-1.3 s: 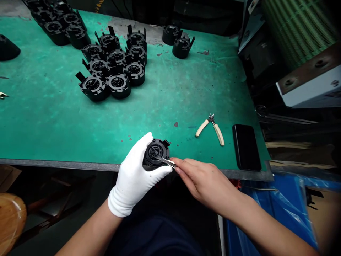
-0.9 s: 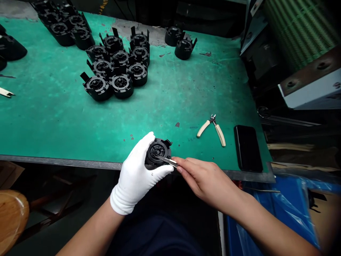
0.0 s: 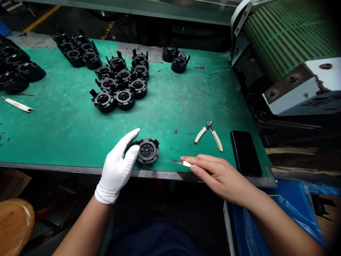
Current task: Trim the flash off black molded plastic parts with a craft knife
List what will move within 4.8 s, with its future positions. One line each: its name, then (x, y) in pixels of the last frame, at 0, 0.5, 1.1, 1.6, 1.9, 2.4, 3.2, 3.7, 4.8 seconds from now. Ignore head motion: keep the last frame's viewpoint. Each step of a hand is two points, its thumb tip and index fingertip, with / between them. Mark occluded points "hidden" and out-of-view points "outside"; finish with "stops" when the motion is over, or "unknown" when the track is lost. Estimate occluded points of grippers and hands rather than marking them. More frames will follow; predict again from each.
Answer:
black cylindrical plastic part: (148, 151) (148, 150) (149, 151) (151, 151) (147, 152) (149, 150) (150, 149) (147, 154) (139, 149)
craft knife with cream handle: (185, 164) (168, 149) (165, 149) (166, 147) (168, 157) (165, 160) (165, 156) (156, 188) (174, 157)
left hand: (141, 148)/(137, 130) (158, 159)/(143, 134) (161, 157)/(142, 134) (159, 157)/(143, 135) (155, 162)/(142, 131) (157, 161)/(150, 130) (159, 164)/(153, 134) (158, 161)/(139, 140) (136, 153)/(121, 128)
right hand: (193, 168)/(181, 160) (173, 150)/(167, 145) (169, 151)/(165, 144) (171, 149)/(167, 145) (174, 160)/(167, 155) (171, 161)/(164, 160) (169, 159)/(169, 165) (150, 191)/(142, 196) (177, 161)/(169, 152)

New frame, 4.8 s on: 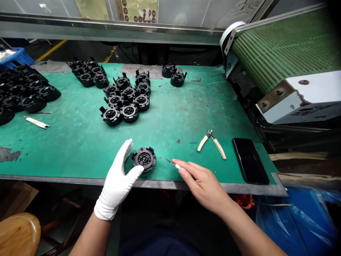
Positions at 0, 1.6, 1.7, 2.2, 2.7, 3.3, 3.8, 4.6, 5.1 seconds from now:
black cylindrical plastic part: (144, 160) (157, 184) (154, 184) (153, 189) (153, 189) (163, 205) (154, 191) (150, 191) (151, 191)
craft knife with cream handle: (177, 166) (184, 196) (174, 196) (165, 193) (166, 193) (181, 195) (163, 198) (163, 191) (164, 194)
left hand: (141, 164)/(127, 141) (161, 182)/(160, 174) (153, 185)/(152, 176) (151, 186)/(150, 177) (149, 186)/(151, 178) (166, 235)/(148, 173) (158, 192)/(156, 174) (157, 194)/(155, 187) (158, 193)/(155, 186)
right hand: (181, 170)/(173, 162) (186, 197)/(171, 199) (178, 198)/(166, 204) (168, 194)/(161, 202) (169, 194)/(163, 203) (172, 189)/(161, 187) (168, 197)/(161, 212) (167, 192)/(159, 199) (168, 194)/(157, 199)

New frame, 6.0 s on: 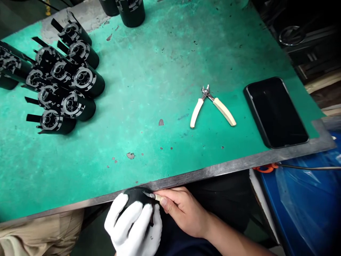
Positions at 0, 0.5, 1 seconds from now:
right hand: (161, 200)/(158, 209) (159, 196)/(166, 211) (160, 197)/(160, 209)

